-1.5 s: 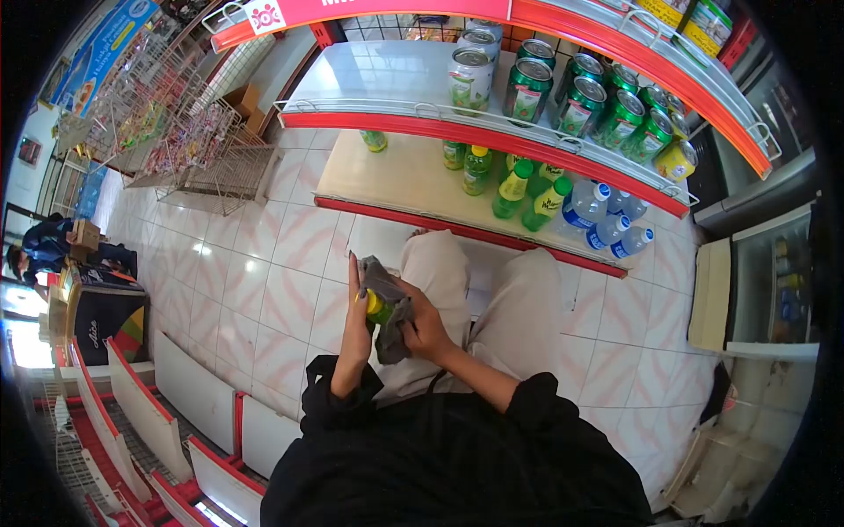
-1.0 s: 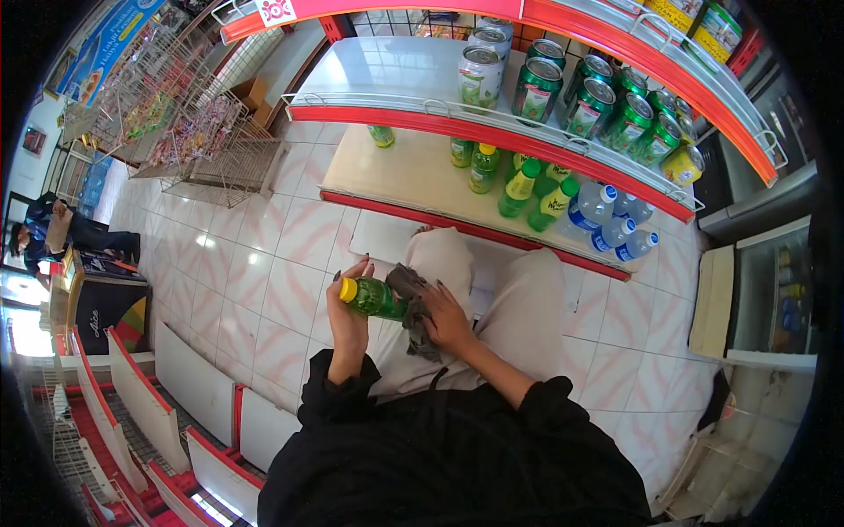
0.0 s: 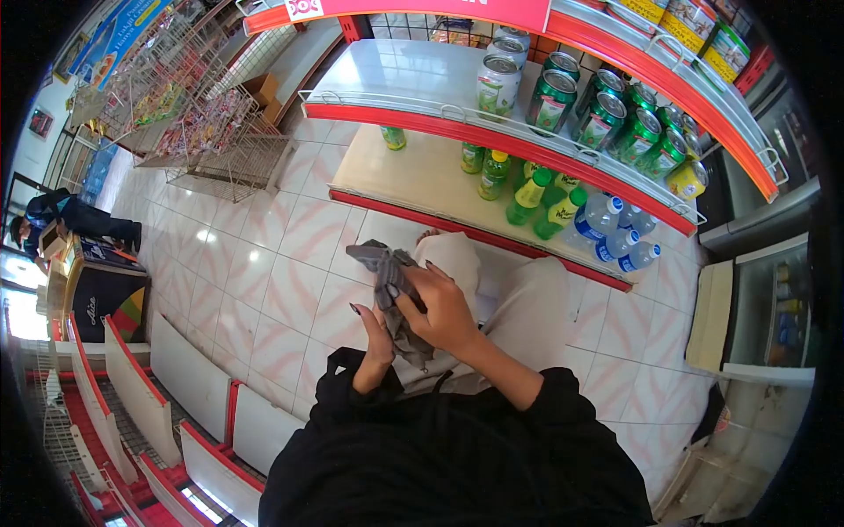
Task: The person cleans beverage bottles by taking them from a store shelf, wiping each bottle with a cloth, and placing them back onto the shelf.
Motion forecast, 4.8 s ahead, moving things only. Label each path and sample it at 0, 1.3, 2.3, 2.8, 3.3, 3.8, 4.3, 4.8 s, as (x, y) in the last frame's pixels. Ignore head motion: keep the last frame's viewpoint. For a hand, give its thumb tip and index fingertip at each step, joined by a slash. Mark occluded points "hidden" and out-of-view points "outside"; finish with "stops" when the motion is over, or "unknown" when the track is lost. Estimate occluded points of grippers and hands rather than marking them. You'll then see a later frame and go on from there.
green tea bottle with yellow cap: hidden (418, 302) (392, 293) (393, 294) (415, 304) (441, 307) (448, 307) (492, 309)
gray cleaning cloth: (394, 296) (438, 302) (410, 292) (437, 313) (470, 305) (493, 305) (496, 310) (524, 320)
left hand: (350, 304)/(384, 273) (401, 295)/(400, 261) (386, 286)/(369, 267) (369, 270)/(369, 263) (359, 280)/(373, 283) (383, 277)/(392, 278) (384, 286)/(395, 282) (466, 323)/(469, 292)
right hand: (405, 298)/(402, 270) (447, 309)/(445, 297) (415, 281)/(410, 284) (448, 314)/(447, 313) (477, 317)/(476, 302) (498, 319)/(493, 303) (502, 309)/(492, 303) (538, 316)/(526, 306)

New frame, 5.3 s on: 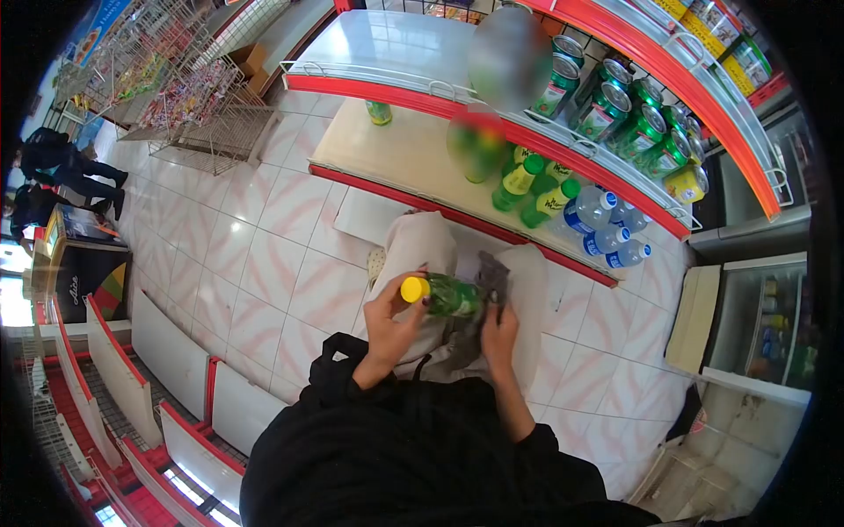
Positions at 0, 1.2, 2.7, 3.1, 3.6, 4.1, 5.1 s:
green tea bottle with yellow cap: (446, 295) (410, 283) (450, 317) (451, 294) (455, 287) (404, 302) (407, 254)
gray cleaning cloth: (480, 306) (454, 284) (475, 290) (472, 303) (512, 283) (409, 250) (391, 277)
left hand: (430, 304)/(424, 280) (364, 274)/(373, 269) (462, 313)/(455, 292) (453, 281)/(451, 264) (429, 251)/(465, 259) (374, 233)/(425, 224) (384, 224)/(428, 217)
right hand: (487, 305)/(492, 291) (466, 302)/(469, 278) (491, 297)/(483, 293) (485, 297)/(475, 295) (516, 299)/(513, 294) (409, 287)/(406, 250) (402, 310)/(390, 278)

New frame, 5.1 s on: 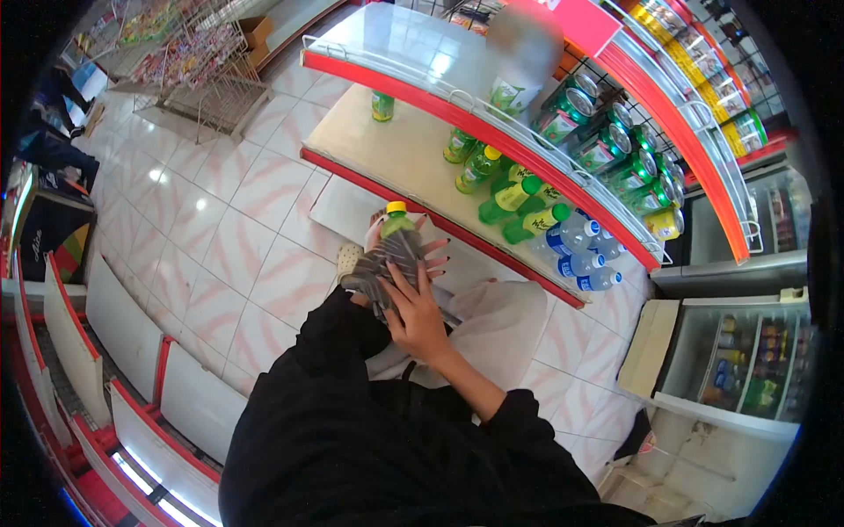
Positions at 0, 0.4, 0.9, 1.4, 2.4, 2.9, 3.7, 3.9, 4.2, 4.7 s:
green tea bottle with yellow cap: (400, 253) (385, 269) (407, 263) (442, 265) (424, 257) (427, 258) (427, 260) (425, 267) (427, 286) (432, 262)
gray cleaning cloth: (388, 273) (384, 245) (408, 283) (433, 282) (425, 264) (437, 224) (429, 253) (439, 237) (443, 262) (426, 261)
left hand: (381, 220)/(425, 219) (369, 230)/(409, 212) (375, 232)/(435, 224) (425, 238)/(450, 235) (407, 231)/(449, 240) (391, 233)/(436, 236) (419, 239)/(430, 230) (412, 239)/(413, 227) (426, 248)/(433, 234) (419, 235)/(432, 225)
right hand: (394, 307)/(388, 274) (385, 244)/(382, 224) (404, 316)/(412, 286) (433, 294)/(434, 279) (414, 286)/(420, 260) (430, 238)/(439, 213) (437, 275)/(435, 245) (441, 234)/(446, 203) (450, 263)/(463, 234) (427, 265)/(436, 237)

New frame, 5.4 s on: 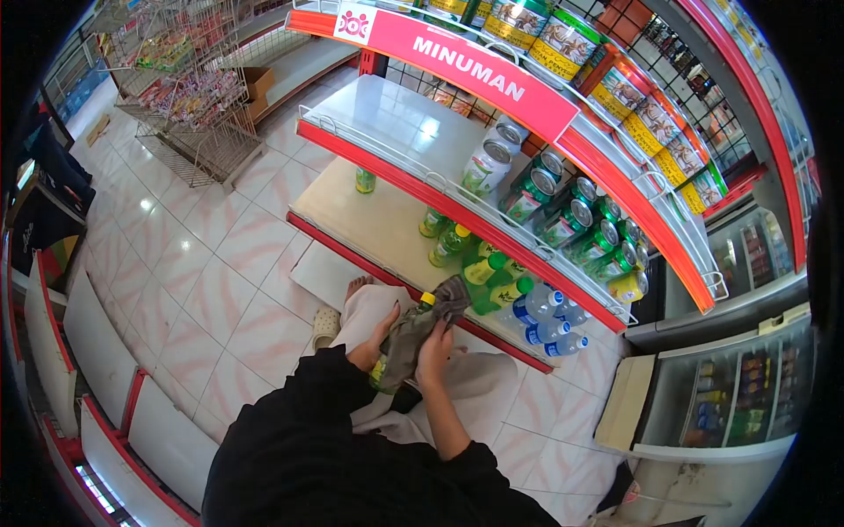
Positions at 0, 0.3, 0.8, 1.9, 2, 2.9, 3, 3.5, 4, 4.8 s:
green tea bottle with yellow cap: (402, 340) (402, 335) (405, 335) (397, 325) (397, 324) (401, 328) (403, 329) (391, 327) (400, 338) hidden
gray cleaning cloth: (422, 329) (409, 348) (396, 367) (380, 371) (381, 373) (390, 357) (387, 363) (384, 326) (405, 345) (401, 338)
left hand: (396, 309)/(424, 313) (393, 305)/(421, 312) (383, 298)/(430, 314) (370, 297)/(421, 300) (369, 295)/(422, 299) (376, 294)/(428, 304) (380, 295)/(430, 306) (371, 292)/(399, 292) (398, 320)/(418, 327) (396, 304)/(403, 296)
right hand: (441, 319)/(431, 315) (418, 343)/(420, 336) (391, 385)/(409, 359) (381, 389)/(385, 363) (382, 389)/(386, 363) (396, 362)/(416, 339) (388, 371)/(403, 347) (390, 331)/(397, 303) (423, 338)/(427, 326) (408, 338)/(423, 320)

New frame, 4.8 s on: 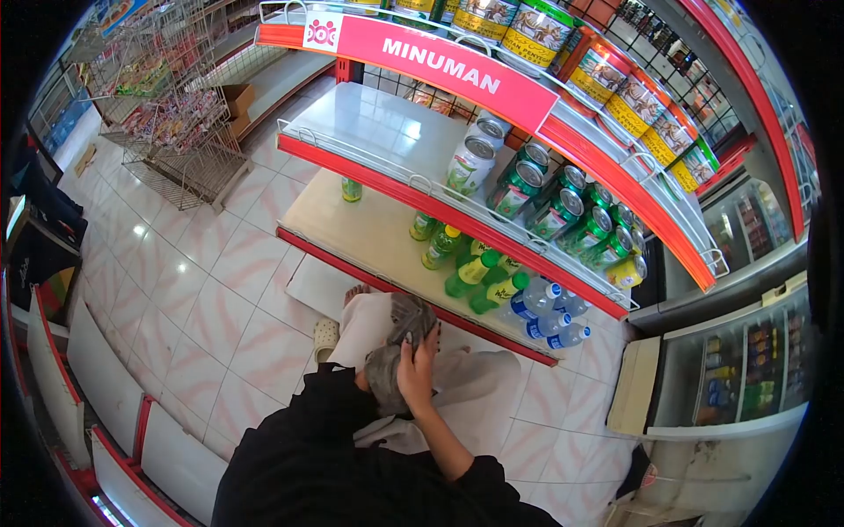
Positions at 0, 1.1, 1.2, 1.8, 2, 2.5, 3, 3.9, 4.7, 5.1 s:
green tea bottle with yellow cap: hidden hidden (392, 347) (411, 343) (409, 342) (397, 354) (392, 344) (384, 326) (382, 325) (397, 325)
gray cleaning cloth: (398, 345) (390, 329) (393, 325) (405, 359) (398, 375) (400, 327) (412, 353) (366, 354) (382, 366) (383, 373)
left hand: (392, 311)/(398, 303) (401, 313)/(396, 289) (397, 313)/(396, 291) (403, 319)/(431, 325) (399, 316)/(433, 325) (379, 313)/(398, 304) (409, 338)/(424, 336) (379, 306)/(418, 311) (367, 308)/(407, 299) (384, 307)/(407, 310)
right hand: (405, 345)/(419, 325) (399, 319)/(401, 298) (403, 312)/(407, 291) (408, 375)/(419, 353) (400, 391)/(412, 368) (410, 307)/(415, 290) (424, 351)/(432, 334) (379, 376)/(375, 345) (387, 372)/(394, 351) (385, 384)/(393, 359)

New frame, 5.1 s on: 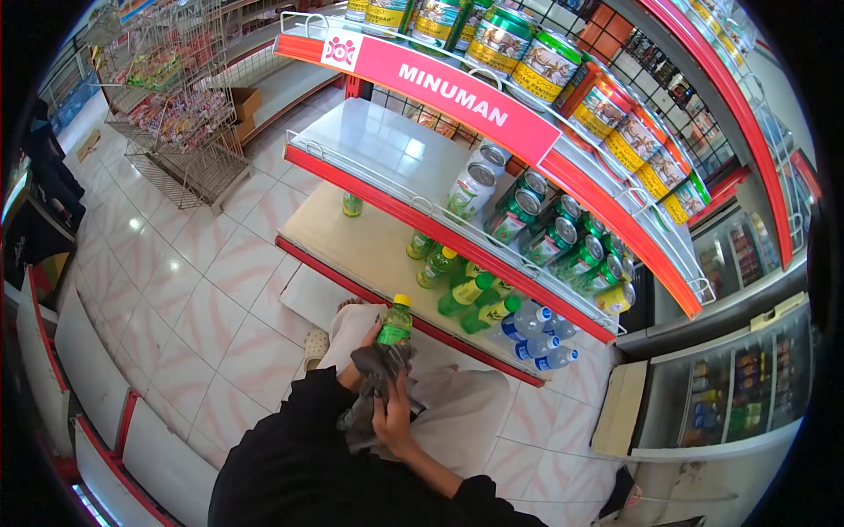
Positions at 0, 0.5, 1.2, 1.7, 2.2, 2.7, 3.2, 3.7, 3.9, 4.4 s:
green tea bottle with yellow cap: (392, 340) (391, 359) (406, 370) (381, 282) (344, 216) (344, 223) (344, 208) stops
gray cleaning cloth: (376, 386) (398, 334) (474, 395) (490, 405) (491, 395) (490, 388) (495, 392) (515, 399) (513, 384) (449, 351)
left hand: (379, 322)/(401, 326) (387, 337)/(395, 323) (415, 376)/(419, 353) (383, 306)/(379, 269) (357, 228)/(335, 211) (352, 241)/(338, 215) (346, 224)/(335, 200) (347, 241)/(330, 214) (365, 259)/(355, 231) (422, 299)/(419, 287)
right hand: (377, 396)/(387, 373) (406, 318)/(412, 302) (493, 395)/(490, 385) (512, 403)/(508, 395) (513, 391)/(511, 386) (509, 384)/(507, 382) (517, 384)/(514, 380) (535, 394)/(532, 389) (528, 382)/(525, 376) (473, 348)/(467, 345)

